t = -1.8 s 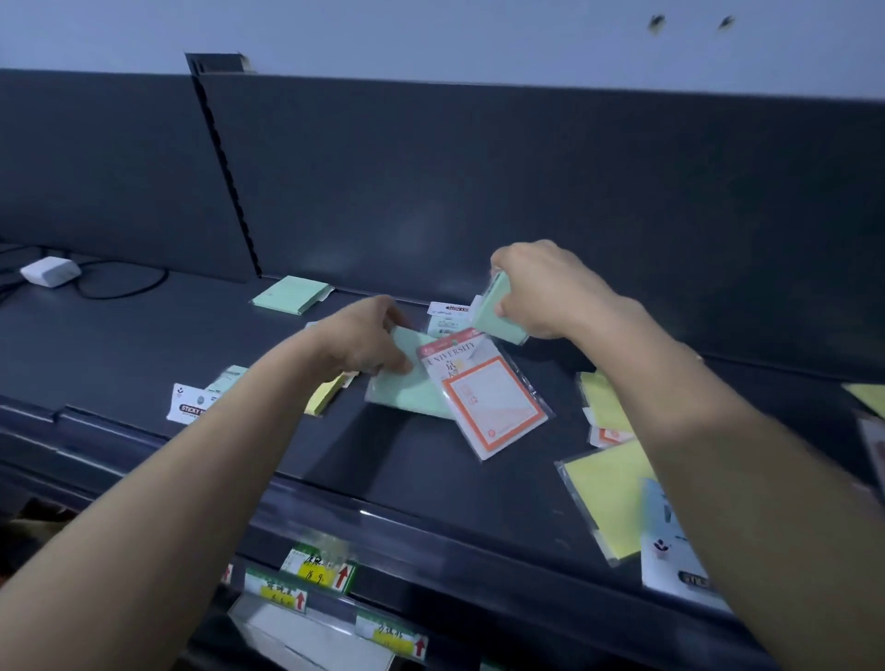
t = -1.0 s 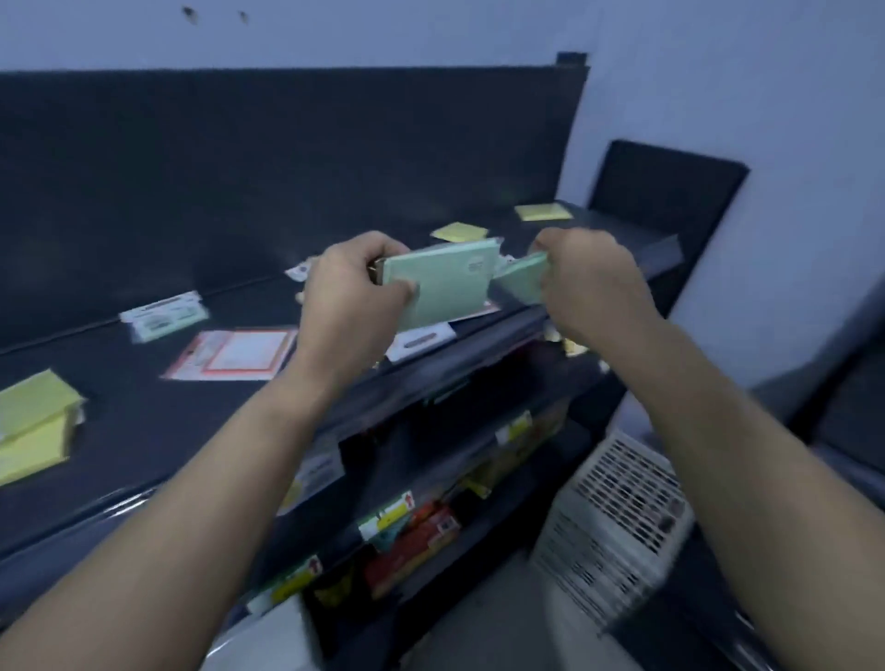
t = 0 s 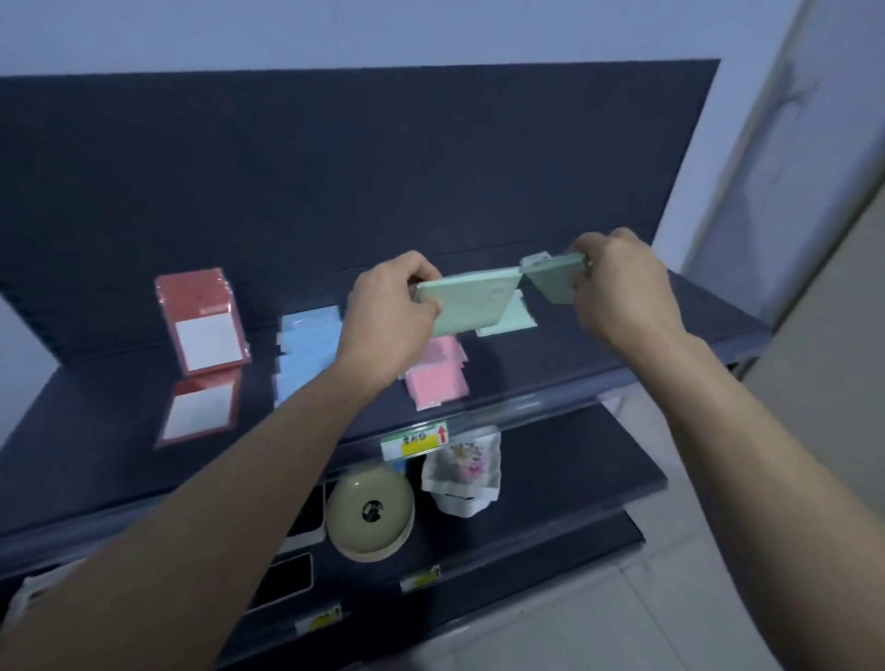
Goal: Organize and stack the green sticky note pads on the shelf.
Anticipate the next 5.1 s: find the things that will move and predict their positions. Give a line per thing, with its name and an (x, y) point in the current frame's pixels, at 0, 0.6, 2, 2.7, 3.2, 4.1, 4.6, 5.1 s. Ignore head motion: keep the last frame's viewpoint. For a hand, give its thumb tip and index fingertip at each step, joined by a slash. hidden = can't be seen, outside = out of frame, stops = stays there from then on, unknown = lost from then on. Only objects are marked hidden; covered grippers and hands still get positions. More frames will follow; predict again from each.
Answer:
wide green sticky note pad: (470, 300) (512, 316) (498, 311) stops
green sticky note pad: (556, 278) (566, 259) (519, 329) stops
left hand: (429, 298)/(440, 289) (498, 314)/(493, 298) (409, 254)/(404, 237) unknown
right hand: (587, 272)/(580, 247) (593, 253)/(583, 244) (434, 248)/(425, 230) unknown

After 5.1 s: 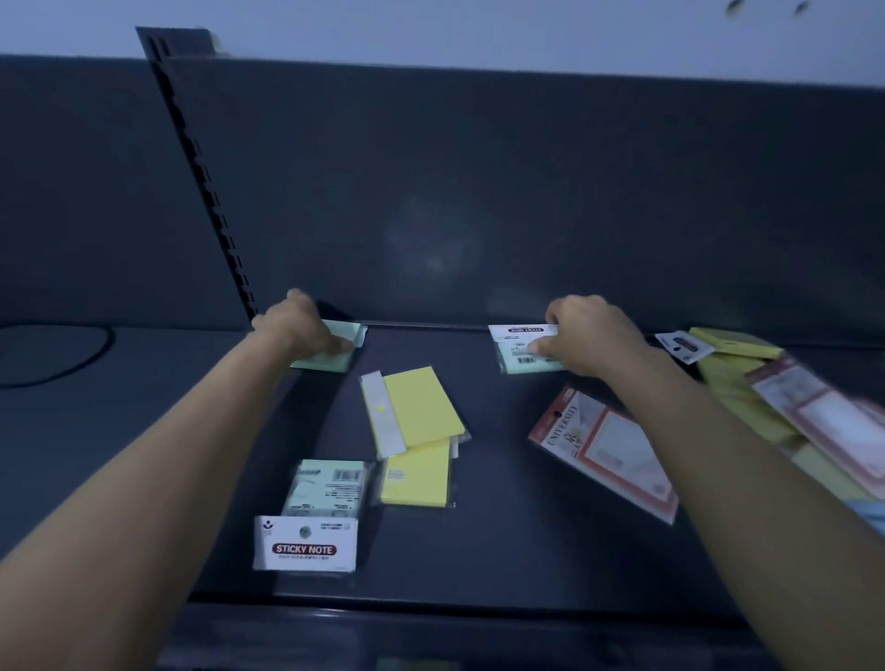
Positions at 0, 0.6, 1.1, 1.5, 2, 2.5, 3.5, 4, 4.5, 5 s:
square green sticky note pad: (332, 347) (380, 312) (551, 367) outside hidden hidden hidden hidden hidden hidden
green sticky note pack with header: (526, 351) (512, 349) (577, 357) outside hidden hidden hidden hidden hidden hidden
left hand: (350, 343)/(291, 307) (362, 299)/(355, 280) (522, 351)/(519, 327) outside unknown
right hand: (531, 344)/(553, 333) (506, 348)/(539, 323) (636, 353)/(616, 344) outside unknown

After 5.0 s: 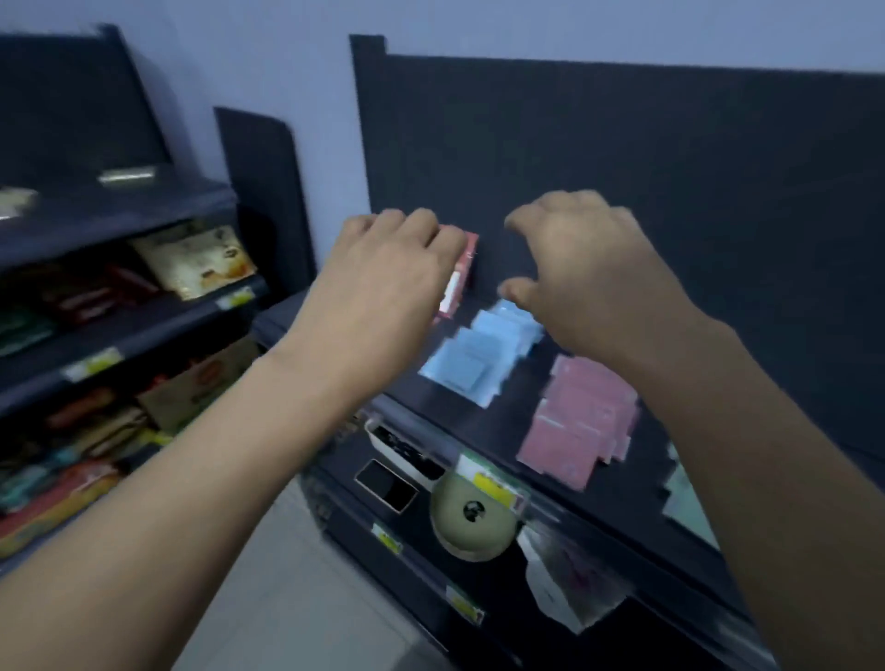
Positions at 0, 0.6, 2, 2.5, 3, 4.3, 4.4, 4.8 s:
left hand: (404, 300)/(431, 257) outside outside outside outside outside outside outside
right hand: (497, 269)/(509, 220) outside outside outside outside outside outside outside

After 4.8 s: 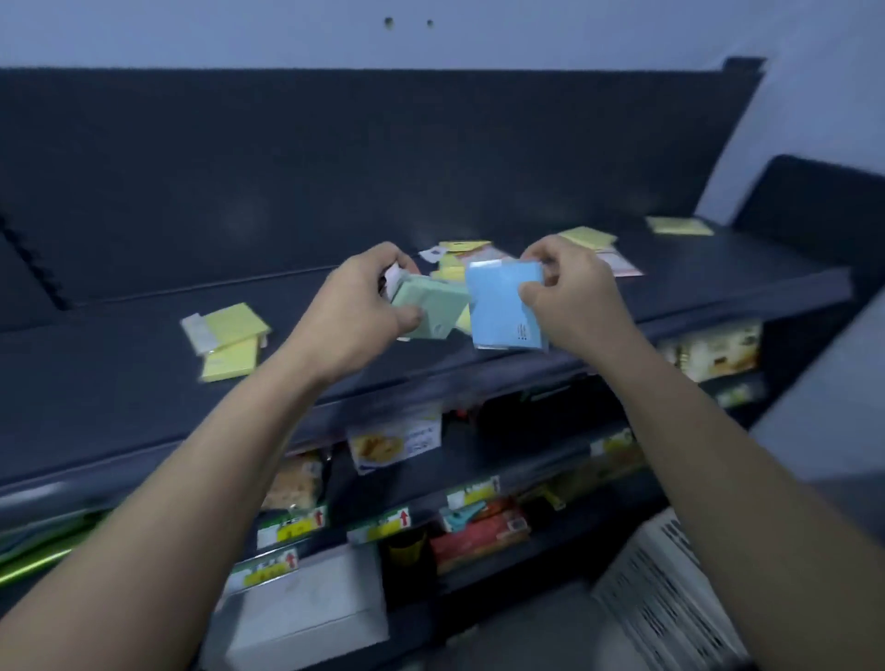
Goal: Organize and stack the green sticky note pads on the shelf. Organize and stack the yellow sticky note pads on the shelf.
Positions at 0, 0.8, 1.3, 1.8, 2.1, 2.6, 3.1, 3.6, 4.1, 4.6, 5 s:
blue sticky note pack: (505, 304) hidden hidden outside stops

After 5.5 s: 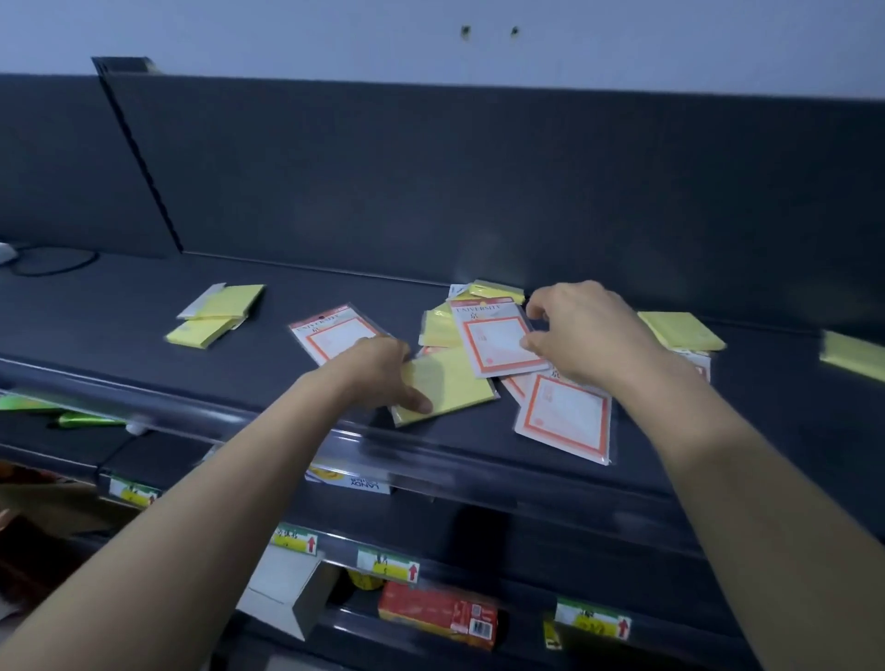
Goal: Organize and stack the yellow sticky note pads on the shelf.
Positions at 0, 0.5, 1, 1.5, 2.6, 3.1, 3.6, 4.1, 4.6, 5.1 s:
wide yellow sticky note pad: (445, 383) (462, 308) (598, 303) (642, 286) hidden hidden hidden hidden hidden hidden
left hand: (430, 408)/(407, 371) (441, 299)/(432, 288) (569, 287)/(569, 281) (615, 276)/(614, 268) outside unknown
right hand: (525, 328)/(536, 322) (542, 305)/(554, 302) (656, 328)/(689, 333) (673, 324)/(688, 322) unknown

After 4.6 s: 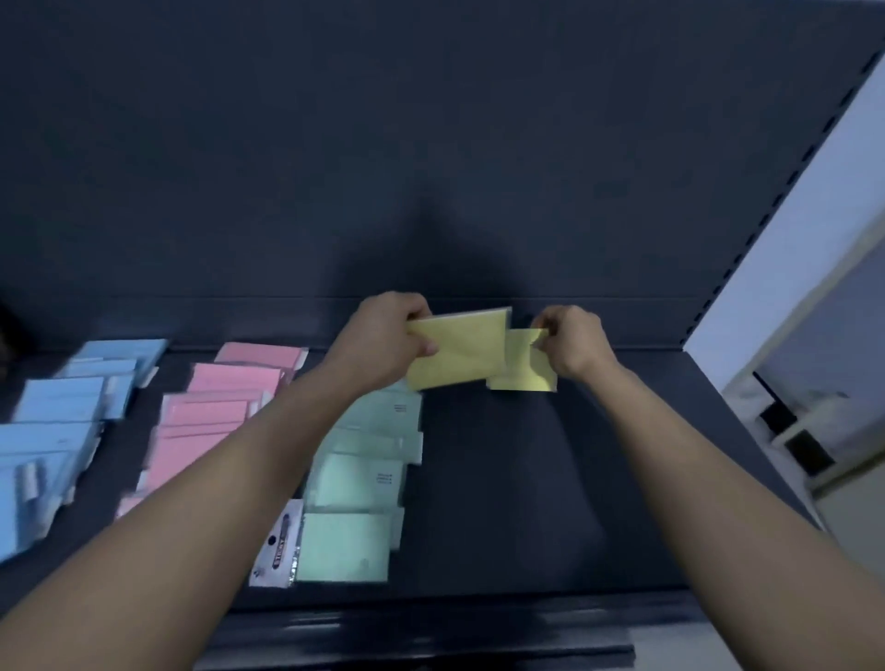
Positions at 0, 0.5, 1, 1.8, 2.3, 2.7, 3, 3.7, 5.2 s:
wide yellow sticky note pad: (459, 347) (509, 373) (515, 382) hidden hidden hidden hidden hidden hidden
yellow sticky note pad: (526, 360) (509, 346) (509, 346) hidden hidden hidden hidden hidden hidden
left hand: (436, 346)/(429, 339) (490, 373)/(486, 361) (437, 339)/(433, 314) unknown
right hand: (546, 342)/(529, 334) (548, 327)/(540, 326) (469, 282)/(466, 280) unknown

